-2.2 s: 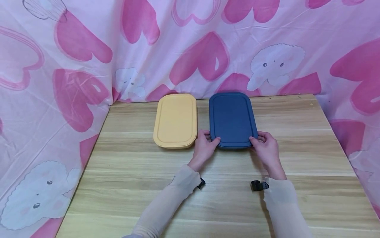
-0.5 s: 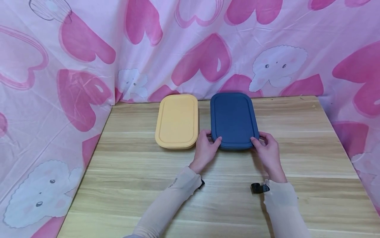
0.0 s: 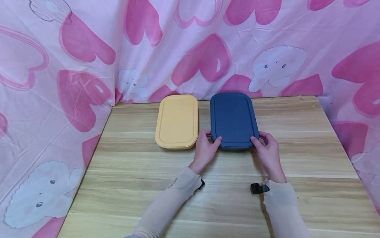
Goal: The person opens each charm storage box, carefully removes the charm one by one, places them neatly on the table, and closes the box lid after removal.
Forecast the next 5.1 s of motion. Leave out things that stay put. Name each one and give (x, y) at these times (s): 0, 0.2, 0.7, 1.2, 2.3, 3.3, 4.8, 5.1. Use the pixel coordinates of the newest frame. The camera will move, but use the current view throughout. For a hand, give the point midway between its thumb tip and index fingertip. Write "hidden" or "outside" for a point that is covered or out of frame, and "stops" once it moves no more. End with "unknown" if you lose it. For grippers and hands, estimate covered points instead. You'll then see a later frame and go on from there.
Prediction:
dark blue box lid: (234, 120) (234, 118) (236, 116) (237, 113) (242, 112) (253, 113) (293, 113) (298, 113)
left hand: (217, 135) (217, 135) (218, 133) (218, 131) (223, 132) (221, 143) stops
right hand: (257, 134) (258, 133) (260, 132) (261, 132) (262, 135) (275, 136) (318, 139) (321, 140)

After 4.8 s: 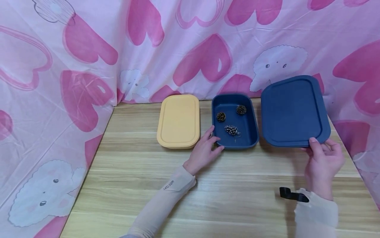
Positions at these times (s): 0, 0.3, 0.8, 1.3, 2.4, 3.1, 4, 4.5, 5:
dark blue box lid: (294, 112) (299, 112) (301, 115) (294, 121) (290, 122) (287, 123) (284, 126) stops
right hand: (319, 138) (322, 138) (320, 141) (317, 143) (302, 145) (291, 149) (282, 154) (280, 156) (278, 156)

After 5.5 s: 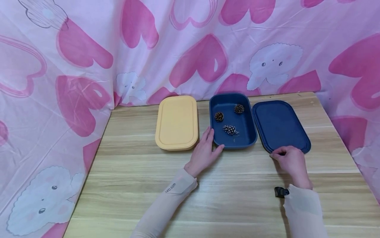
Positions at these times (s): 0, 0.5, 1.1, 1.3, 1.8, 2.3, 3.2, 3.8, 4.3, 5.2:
left hand: (219, 137) (219, 137) (218, 137) (219, 137) (218, 138) (218, 137) (192, 144) stops
right hand: (275, 156) (274, 156) (275, 144) (273, 135) (257, 133) stops

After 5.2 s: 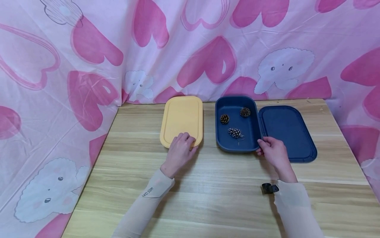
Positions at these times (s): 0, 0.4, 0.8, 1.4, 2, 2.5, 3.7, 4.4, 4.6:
yellow box lid: (182, 122) (182, 121) (182, 121) (181, 119) (179, 116) (174, 114) (150, 117) (144, 121) (143, 123)
left hand: (196, 145) (197, 145) (196, 144) (194, 140) (188, 139) (174, 137) (137, 136) (130, 142) (128, 143)

